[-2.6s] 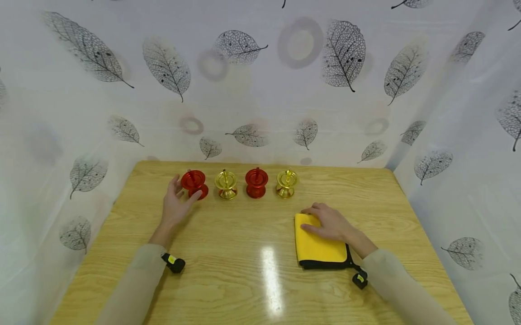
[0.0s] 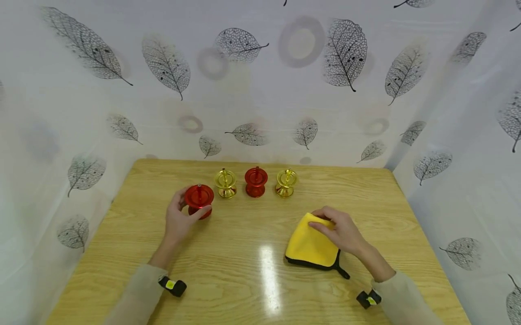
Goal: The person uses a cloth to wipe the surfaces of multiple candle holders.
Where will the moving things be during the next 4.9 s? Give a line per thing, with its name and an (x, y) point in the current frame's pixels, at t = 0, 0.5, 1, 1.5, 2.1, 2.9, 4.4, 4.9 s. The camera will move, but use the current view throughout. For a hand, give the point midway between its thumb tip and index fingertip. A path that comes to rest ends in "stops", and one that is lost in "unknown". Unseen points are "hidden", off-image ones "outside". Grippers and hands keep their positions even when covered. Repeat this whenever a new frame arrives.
red candle holder: (199, 200) (217, 208) (238, 213) (254, 222) (265, 225) (263, 229) stops
yellow cloth with black trim: (313, 243) (305, 234) (300, 223) (296, 221) (298, 232) (293, 236) (287, 229) (295, 235)
left hand: (200, 197) (220, 206) (242, 212) (261, 224) (272, 226) (274, 231) (275, 233) (270, 230)
right hand: (311, 223) (309, 217) (306, 206) (298, 203) (290, 212) (276, 233) (276, 237) (290, 231)

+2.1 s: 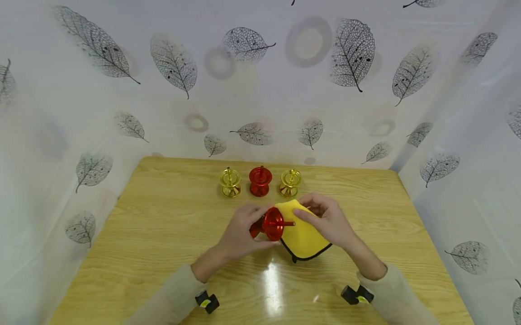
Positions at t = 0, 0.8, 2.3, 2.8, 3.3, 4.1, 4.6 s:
yellow cloth with black trim: (303, 232) (298, 236) (291, 229) (300, 235) (300, 243) (301, 243) (294, 231)
right hand: (295, 212) (280, 232) (281, 236) (294, 230) (285, 232) (293, 226) (293, 223)

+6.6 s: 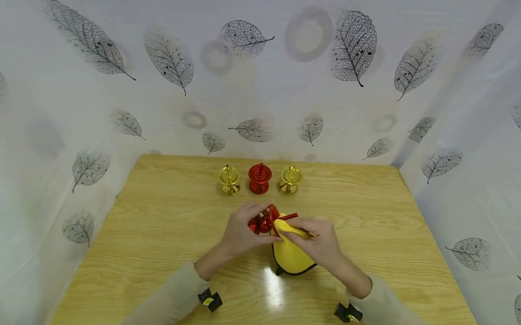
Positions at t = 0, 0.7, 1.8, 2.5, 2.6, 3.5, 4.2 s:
red candle holder: (266, 221) (264, 221) (268, 226) (267, 232) stops
yellow cloth with black trim: (292, 246) (298, 239) (297, 237) (287, 226) (286, 224) (297, 242) (300, 250)
left hand: (277, 223) (273, 222) (277, 228) (279, 236) stops
right hand: (283, 230) (303, 220) (294, 220) (287, 242) (287, 243) (283, 235) (284, 229)

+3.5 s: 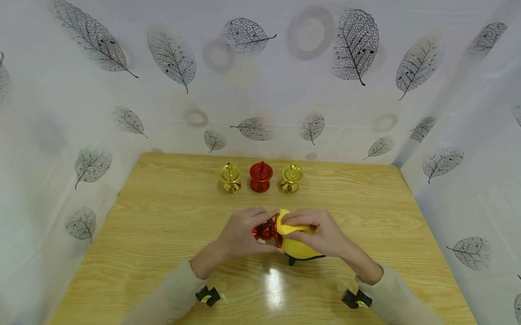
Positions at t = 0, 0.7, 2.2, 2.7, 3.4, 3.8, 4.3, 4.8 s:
red candle holder: (269, 230) (271, 230) (266, 217) (267, 219) (268, 214) (271, 208) (277, 209) (279, 204)
yellow cloth with black trim: (298, 240) (301, 248) (292, 236) (289, 226) (296, 240) (288, 245) (290, 243) (288, 240)
left hand: (280, 234) (280, 234) (275, 218) (277, 220) (276, 217) (278, 204) (280, 205) (280, 208)
right hand: (284, 233) (285, 227) (281, 228) (285, 229) (296, 222) (297, 217) (301, 212) (301, 211)

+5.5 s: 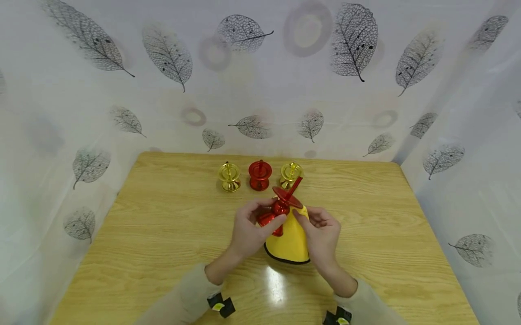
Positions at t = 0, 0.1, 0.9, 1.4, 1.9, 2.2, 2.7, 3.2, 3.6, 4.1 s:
red candle holder: (281, 208) (280, 208) (277, 206) (272, 207) (281, 227) (285, 233) (284, 236) (281, 237) stops
yellow cloth with black trim: (291, 237) (290, 237) (295, 244) (311, 237) (318, 225) (310, 226) (302, 223) (301, 230) (310, 234) (309, 230)
left hand: (281, 210) (281, 210) (277, 208) (270, 211) (277, 231) (282, 239) (280, 240) (280, 241) stops
right hand: (297, 212) (297, 212) (299, 224) (318, 221) (319, 207) (304, 210) (294, 226) (293, 237) (290, 230) (289, 227)

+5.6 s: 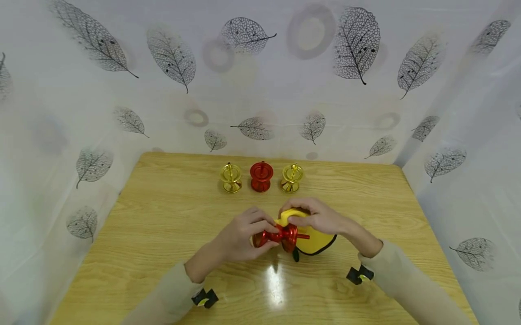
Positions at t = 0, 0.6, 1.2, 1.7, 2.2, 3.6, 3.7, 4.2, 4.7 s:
red candle holder: (279, 237) (266, 222) (279, 232) (282, 231) (269, 197) (275, 207) (274, 205) (273, 204) (277, 207)
yellow cloth with black trim: (310, 232) (281, 208) (309, 235) (306, 240) (288, 229) (295, 231) (293, 231) (291, 229) (295, 234)
left hand: (276, 240) (272, 228) (275, 237) (276, 234) (266, 200) (273, 201) (273, 200) (271, 199) (275, 202)
right hand: (284, 221) (287, 235) (286, 220) (291, 211) (294, 203) (296, 201) (295, 202) (290, 207) (292, 206)

